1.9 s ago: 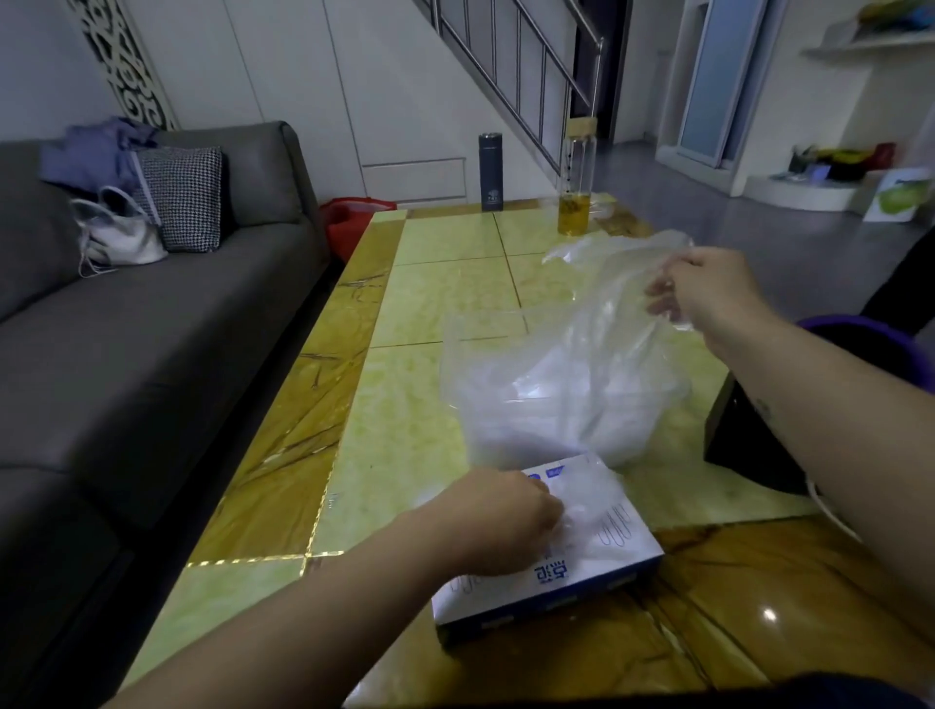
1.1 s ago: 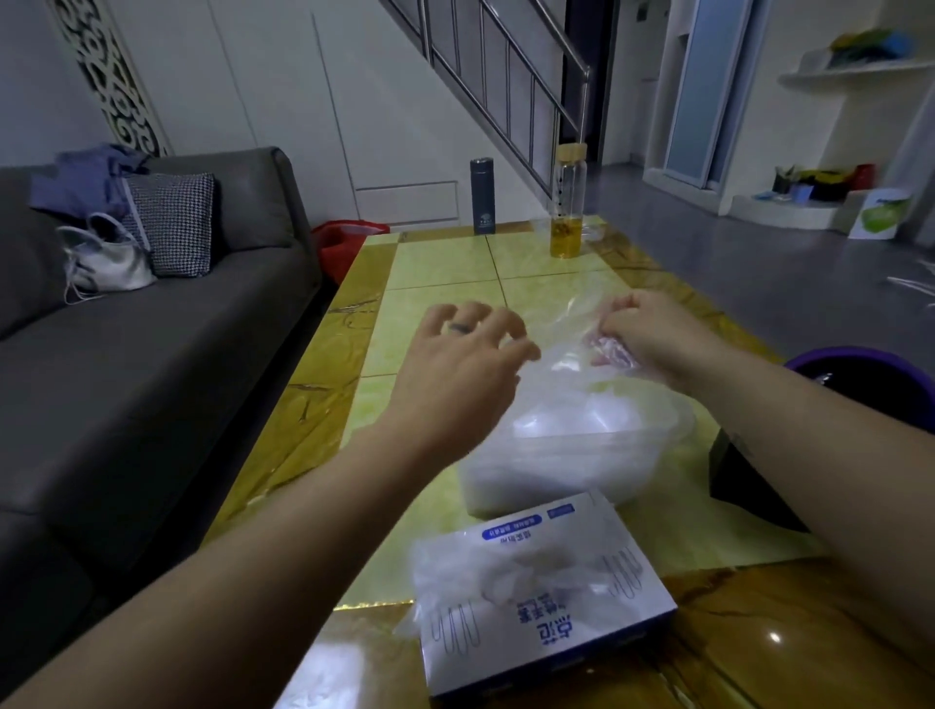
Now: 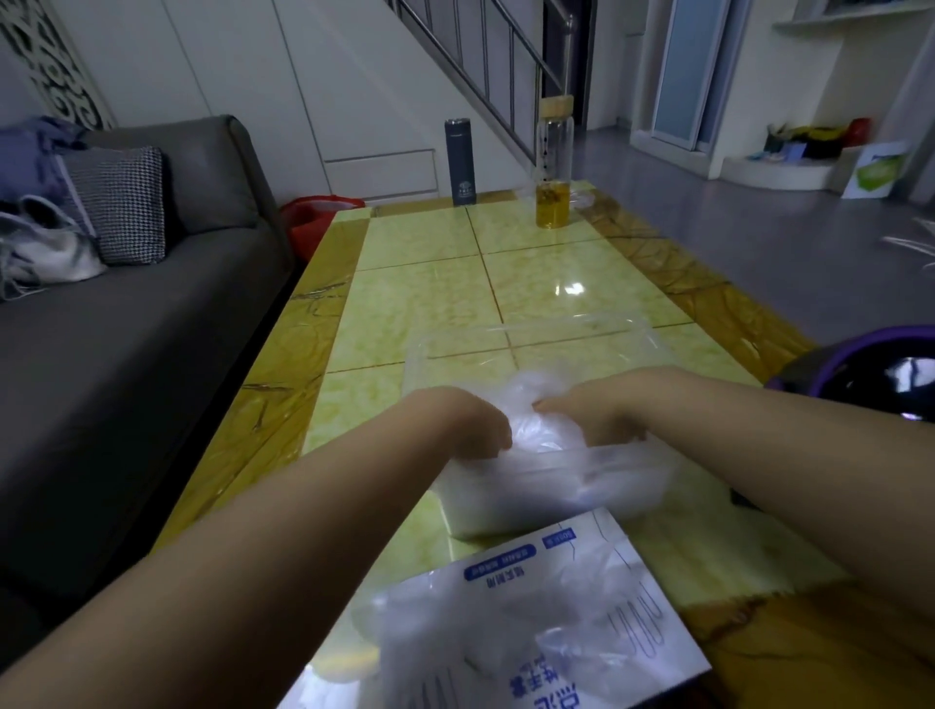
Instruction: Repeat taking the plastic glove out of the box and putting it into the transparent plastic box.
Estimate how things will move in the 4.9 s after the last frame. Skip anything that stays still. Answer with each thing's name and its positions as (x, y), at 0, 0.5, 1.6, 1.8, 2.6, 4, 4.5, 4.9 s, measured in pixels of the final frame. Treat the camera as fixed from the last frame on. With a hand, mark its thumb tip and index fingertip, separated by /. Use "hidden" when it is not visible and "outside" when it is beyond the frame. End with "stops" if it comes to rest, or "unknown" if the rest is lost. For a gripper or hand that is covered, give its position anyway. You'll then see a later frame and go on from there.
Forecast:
white and blue cardboard glove box: (533, 621) (533, 621) (533, 621) (533, 621) (533, 621) (533, 621) (545, 648) (546, 631)
clear plastic glove: (519, 629) (519, 629) (504, 451) (489, 417) (488, 387) (546, 420) hidden hidden
clear plastic glove: hidden hidden hidden hidden hidden hidden (536, 637) (516, 584)
left hand: (501, 452)/(507, 434) (491, 615)/(502, 558) (432, 528)/(421, 475) (477, 545)/(404, 331) (379, 283)/(386, 294) (533, 430)/(509, 408) (518, 623)/(503, 623) (442, 519)/(450, 546)
right hand: (580, 457)/(530, 401) (546, 556)/(553, 503) (567, 413)/(566, 384) (569, 365)/(573, 299) (563, 336)/(587, 284) (570, 443)/(539, 390) (544, 659)/(525, 612) (550, 531)/(543, 550)

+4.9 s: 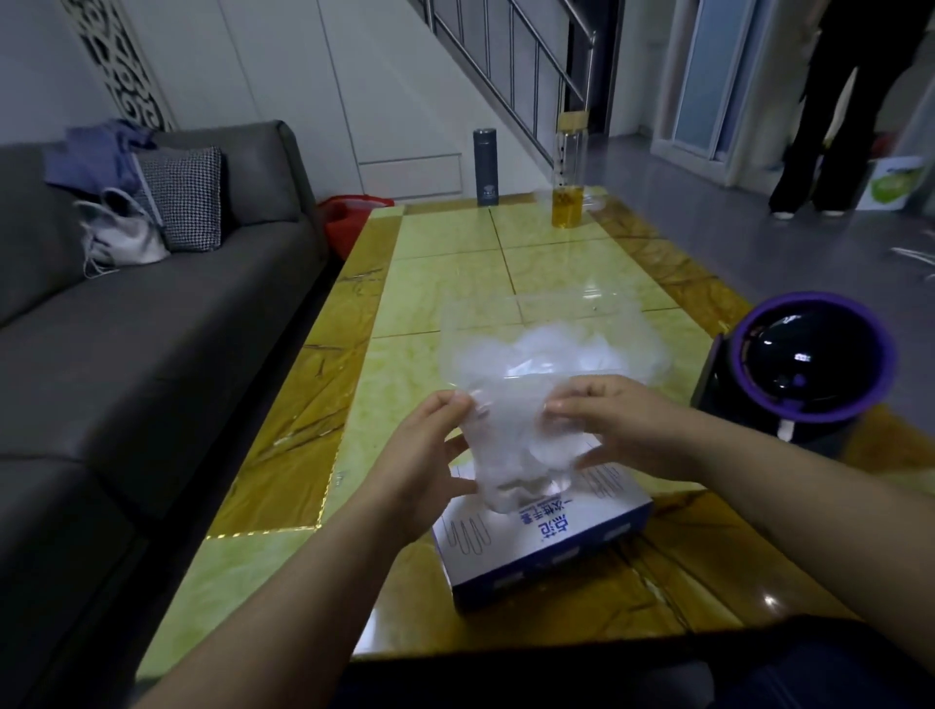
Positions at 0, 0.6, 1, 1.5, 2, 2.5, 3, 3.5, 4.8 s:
clear plastic glove: (519, 436) (519, 357) (486, 342) (478, 295) (482, 308) (489, 303) (530, 328) (553, 355) hidden
left hand: (473, 396)/(479, 407) (479, 317)/(479, 333) (446, 282)/(448, 270) (421, 209)/(425, 206) (514, 341)/(521, 339) (475, 273)/(477, 264) (534, 341)/(506, 373) (533, 391)/(539, 364) (525, 518)/(516, 502)
right hand: (541, 408)/(536, 419) (545, 256)/(539, 275) (531, 315)/(546, 271) (555, 275)/(541, 269) (538, 259)/(550, 274) (508, 256)/(494, 307) (597, 332)/(570, 306) (594, 314)/(588, 293) (560, 485)/(548, 491)

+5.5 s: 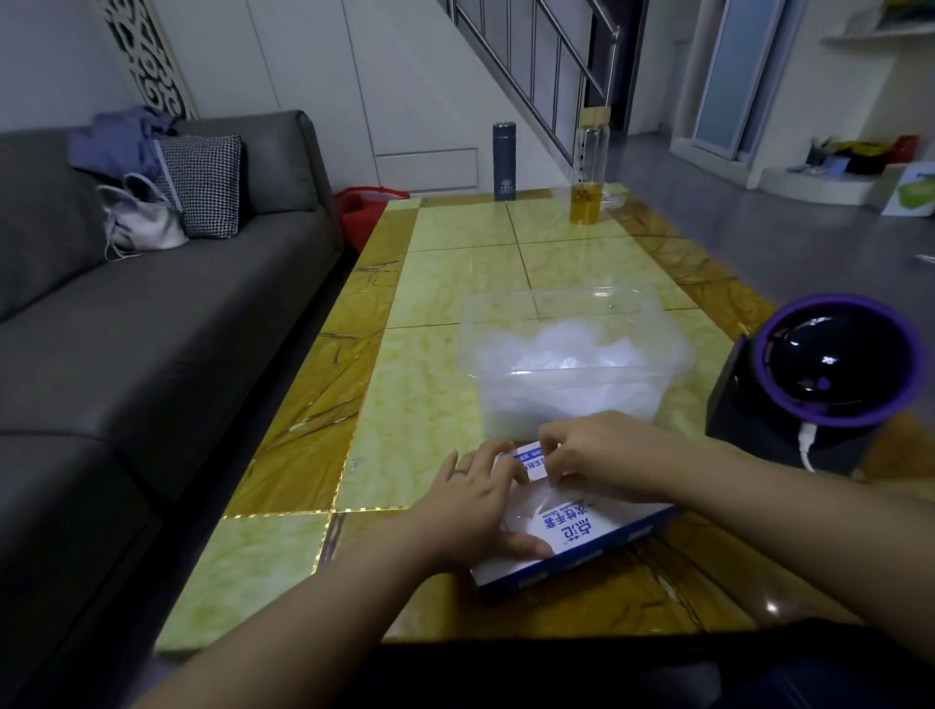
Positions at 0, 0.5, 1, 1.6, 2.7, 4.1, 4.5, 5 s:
clear plastic glove: (538, 494) (563, 411) (543, 380) (559, 361) (575, 344) hidden hidden hidden
left hand: (550, 546)/(524, 473) (558, 539)/(531, 433) (515, 356)/(525, 319) (503, 300)/(526, 279) (560, 364)/(552, 337) (534, 512)/(535, 509) (539, 538)/(542, 511) (536, 538)/(536, 456)
right hand: (552, 479)/(547, 481) (579, 303)/(578, 306) (584, 316)/(582, 307) (579, 291)/(571, 290) (604, 349)/(592, 312) (565, 486)/(580, 498) (560, 496)/(545, 503) (562, 445)/(557, 449)

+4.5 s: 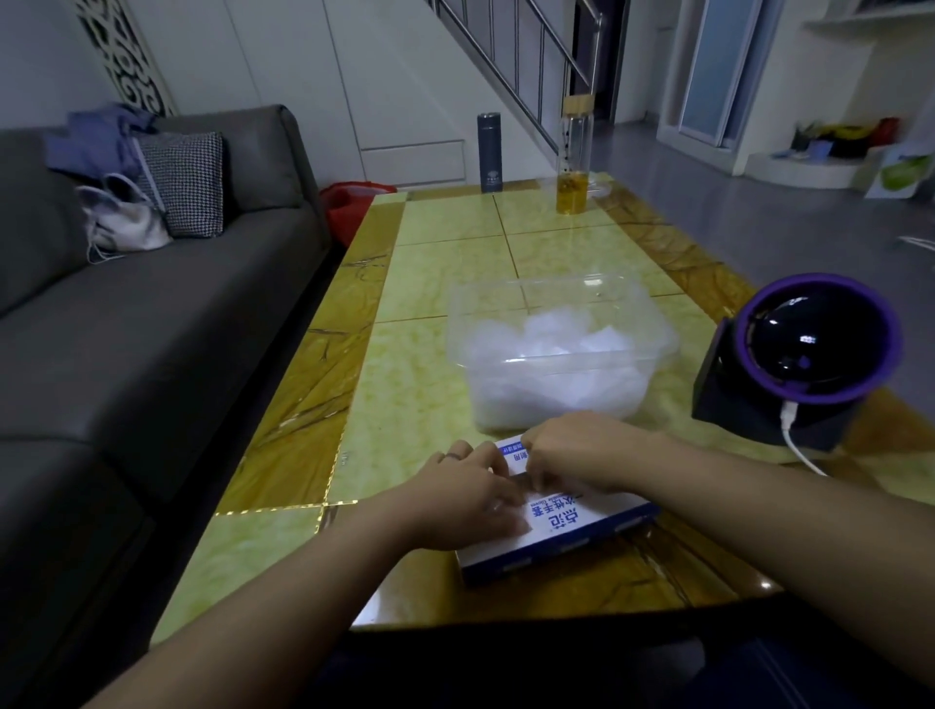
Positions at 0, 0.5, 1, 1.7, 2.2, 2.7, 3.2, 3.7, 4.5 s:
white and blue cardboard glove box: (549, 504) (553, 502) (544, 509) (553, 504) (553, 501) (521, 506) (553, 502) stops
clear plastic glove: (533, 482) (536, 469) (509, 489) (542, 449) (524, 413) (504, 413) (551, 394) (532, 318) (527, 339)
left hand: (528, 523)/(531, 497) (525, 523)/(524, 443) (527, 525)/(523, 454) (531, 525)/(517, 460) (532, 450)/(532, 417) (484, 390)/(511, 388) (510, 467)/(523, 455) (536, 414)/(545, 385) (479, 311)/(492, 307)
right hand: (549, 481)/(534, 489) (548, 431)/(544, 435) (524, 481)/(518, 490) (537, 382)/(533, 390) (533, 395)/(584, 408) (534, 413)/(547, 409) (577, 362)/(579, 365) (551, 287)/(588, 288) (545, 313)/(547, 309)

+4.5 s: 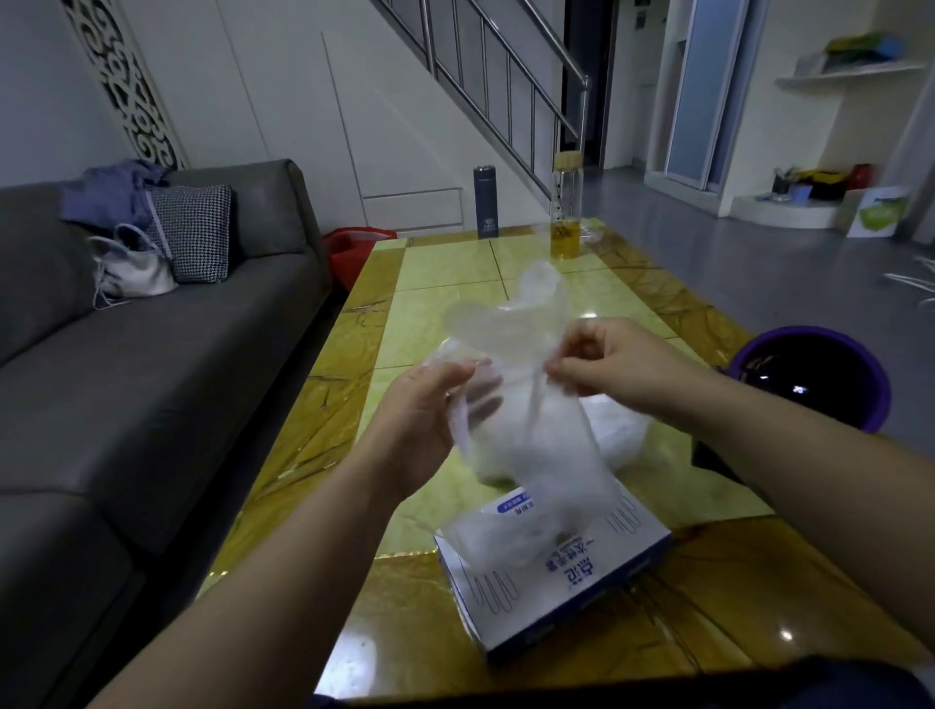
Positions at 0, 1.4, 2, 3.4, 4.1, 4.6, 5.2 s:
clear plastic glove: (526, 395) (572, 386) (491, 368) (543, 390) (541, 394) hidden hidden
clear plastic glove: (511, 534) (511, 534) (511, 534) (511, 534) (511, 534) (574, 516) (533, 412)
left hand: (478, 369)/(491, 364) (523, 413)/(499, 379) (459, 323)/(468, 330) (519, 416)/(525, 419) (521, 367)/(534, 353) (575, 462)/(569, 470) (468, 363)/(496, 365)
right hand: (543, 369)/(544, 365) (584, 329)/(573, 317) (566, 328)/(602, 310) (564, 392)/(551, 358) (549, 367)/(538, 356) (600, 569)/(586, 525) (563, 378)/(534, 401)

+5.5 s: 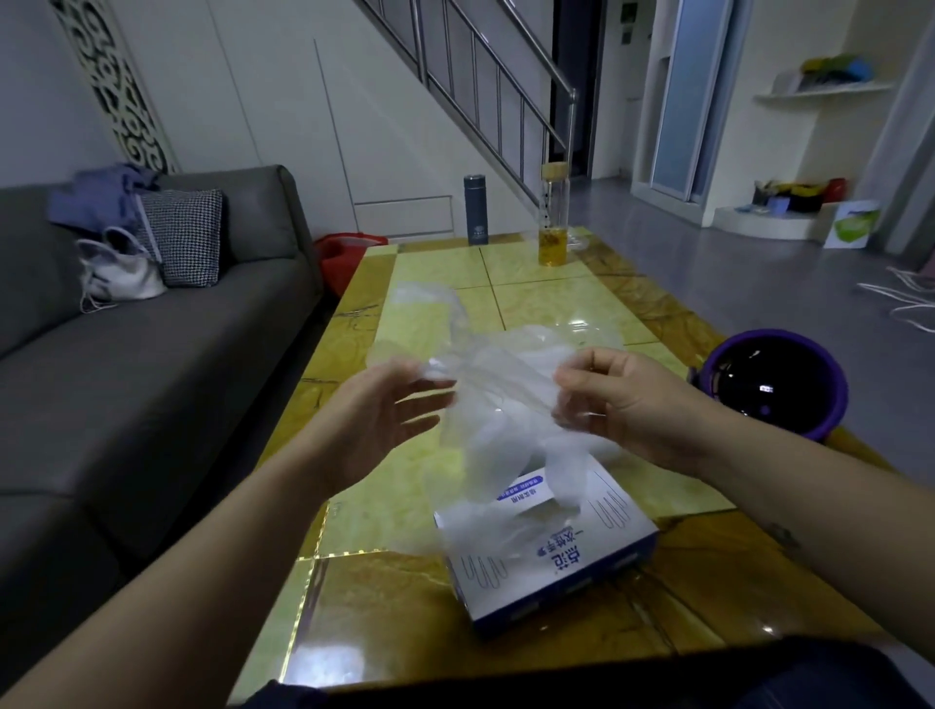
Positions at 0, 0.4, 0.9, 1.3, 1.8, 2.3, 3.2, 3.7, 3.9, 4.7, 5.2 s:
clear plastic glove: (504, 402) (531, 410) (532, 349) (514, 296) (541, 366) (539, 402) hidden hidden hidden hidden hidden
clear plastic glove: (489, 529) (489, 529) (489, 529) (489, 529) (489, 529) (489, 529) (489, 529) (513, 493) (508, 485) (499, 428) (486, 408)
left hand: (423, 368)/(443, 373) (407, 288)/(413, 285) (515, 381)/(523, 308) (455, 309)/(485, 281) (513, 370)/(518, 365) (516, 424)/(525, 399) (532, 445)/(524, 443) (496, 458)/(492, 468) (485, 433)/(479, 446) (497, 422)/(489, 405) (434, 336)/(437, 323)
right hand: (551, 380)/(559, 381) (539, 344)/(558, 351) (513, 339)/(497, 337) (546, 270)/(565, 228) (582, 371)/(564, 331) (548, 423)/(524, 375) (537, 373)/(529, 359) (547, 551)/(538, 494) (537, 552)/(543, 494) (523, 381)/(505, 354) (550, 335)/(551, 335)

